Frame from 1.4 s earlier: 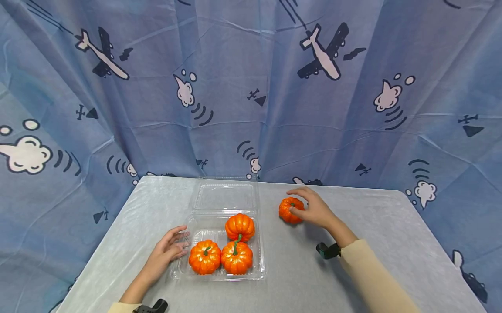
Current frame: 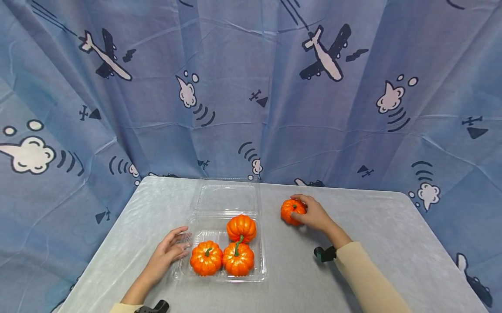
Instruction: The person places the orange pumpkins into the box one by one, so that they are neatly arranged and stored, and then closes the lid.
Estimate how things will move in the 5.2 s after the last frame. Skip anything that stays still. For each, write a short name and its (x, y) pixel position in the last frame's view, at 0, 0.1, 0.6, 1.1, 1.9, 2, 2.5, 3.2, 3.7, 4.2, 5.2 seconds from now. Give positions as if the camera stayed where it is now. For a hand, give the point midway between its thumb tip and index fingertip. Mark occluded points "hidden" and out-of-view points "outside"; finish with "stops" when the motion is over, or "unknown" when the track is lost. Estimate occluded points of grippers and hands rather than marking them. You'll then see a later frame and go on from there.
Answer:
small orange pumpkin: (293, 212) (293, 212) (293, 213) (291, 210) (283, 202) (281, 201) (268, 201) (245, 201) (227, 207) (215, 217) (207, 228)
right hand: (300, 205) (300, 205) (299, 206) (298, 204) (289, 198) (286, 197) (274, 198) (249, 200) (230, 207) (220, 218) (213, 229)

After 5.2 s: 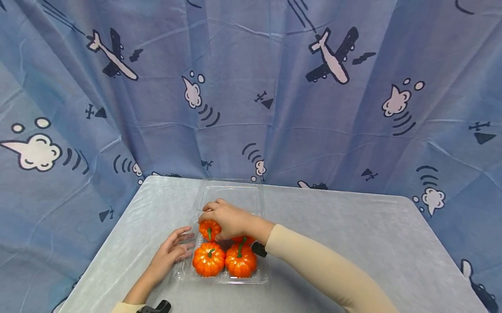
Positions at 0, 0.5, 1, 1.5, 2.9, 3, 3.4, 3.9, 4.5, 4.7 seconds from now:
right hand: (216, 230) (216, 230) (218, 226) (217, 226) (217, 225) (219, 223) (233, 213) (253, 202) (263, 198) (266, 197)

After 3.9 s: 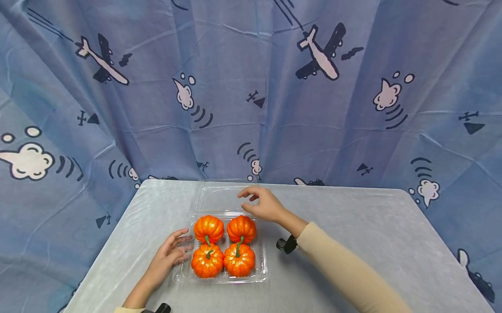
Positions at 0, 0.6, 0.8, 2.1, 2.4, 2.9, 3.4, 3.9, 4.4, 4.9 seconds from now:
clear plastic hinged box lid: (227, 197) (227, 197) (227, 197) (227, 194) (227, 191) (227, 184) (225, 184) (224, 185) (221, 191) (220, 202)
right hand: (249, 202) (259, 197) (262, 196) (264, 197) (265, 196) (266, 193) (270, 190) (271, 192) (274, 198) (277, 210)

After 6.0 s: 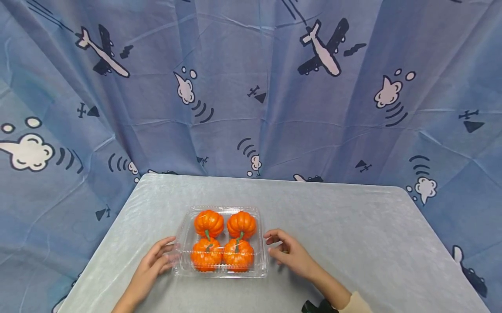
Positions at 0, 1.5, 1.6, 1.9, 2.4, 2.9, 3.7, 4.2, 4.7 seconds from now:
left hand: (182, 244) (183, 249) (183, 249) (185, 252) (187, 254) stops
right hand: (274, 242) (271, 255) stops

